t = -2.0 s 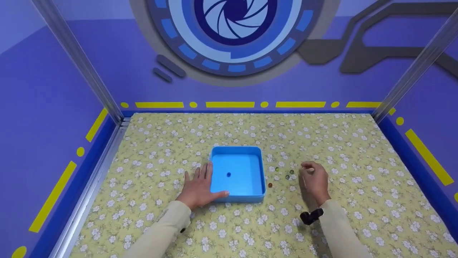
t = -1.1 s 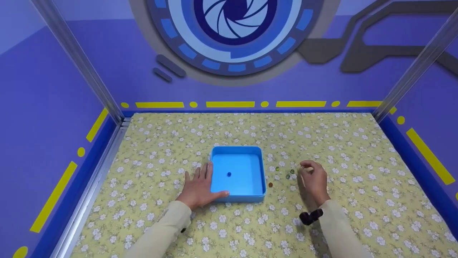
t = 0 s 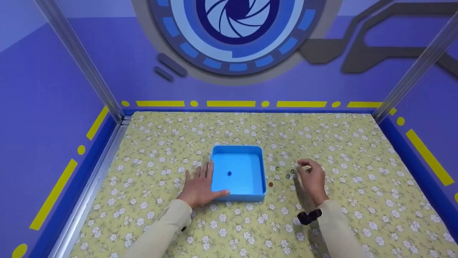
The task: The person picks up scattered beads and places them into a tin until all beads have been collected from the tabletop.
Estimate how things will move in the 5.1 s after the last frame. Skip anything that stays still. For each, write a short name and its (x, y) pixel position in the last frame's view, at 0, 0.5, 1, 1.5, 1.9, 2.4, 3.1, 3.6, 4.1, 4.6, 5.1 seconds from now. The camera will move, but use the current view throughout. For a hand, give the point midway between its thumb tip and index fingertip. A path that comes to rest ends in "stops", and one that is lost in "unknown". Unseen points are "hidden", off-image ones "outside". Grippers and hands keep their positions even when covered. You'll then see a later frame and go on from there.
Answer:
dark clear glass bead: (299, 165) (294, 162) (290, 160) (287, 160) (283, 160) (280, 159) (276, 159) (273, 160) (268, 161) (264, 161) (262, 161)
right hand: (300, 167) (295, 164) (291, 162) (287, 162) (284, 162) (280, 161) (277, 161) (274, 162) (269, 163) (266, 164) (263, 163)

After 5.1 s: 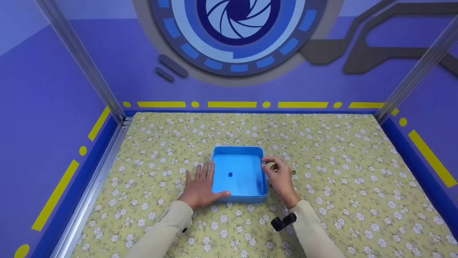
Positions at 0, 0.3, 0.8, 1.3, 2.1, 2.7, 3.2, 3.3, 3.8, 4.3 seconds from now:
dark clear glass bead: (263, 162) (261, 163) (258, 163) (254, 163) (249, 163) (246, 164) (244, 163) (243, 163) stops
right hand: (264, 165) (262, 164) (259, 165) (257, 165) (252, 166) (249, 166) (247, 166) stops

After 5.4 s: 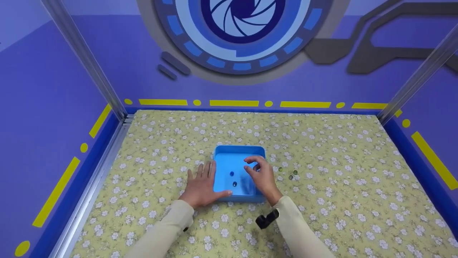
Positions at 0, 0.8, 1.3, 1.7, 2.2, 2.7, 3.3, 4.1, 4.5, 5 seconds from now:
right hand: (247, 166) (253, 165) (259, 165) (264, 166) (269, 165) (275, 165) (286, 164) (293, 166) (295, 167) (298, 170)

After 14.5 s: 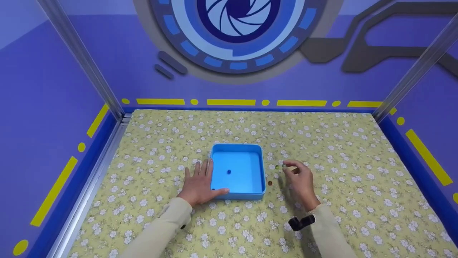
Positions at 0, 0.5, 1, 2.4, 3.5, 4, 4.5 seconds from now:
green glass bead: (284, 166) (282, 165) (278, 164) (273, 164) (267, 163) (264, 163) (262, 163)
right hand: (286, 168) (283, 167) (279, 167) (274, 165) (268, 165) (266, 164) (263, 164)

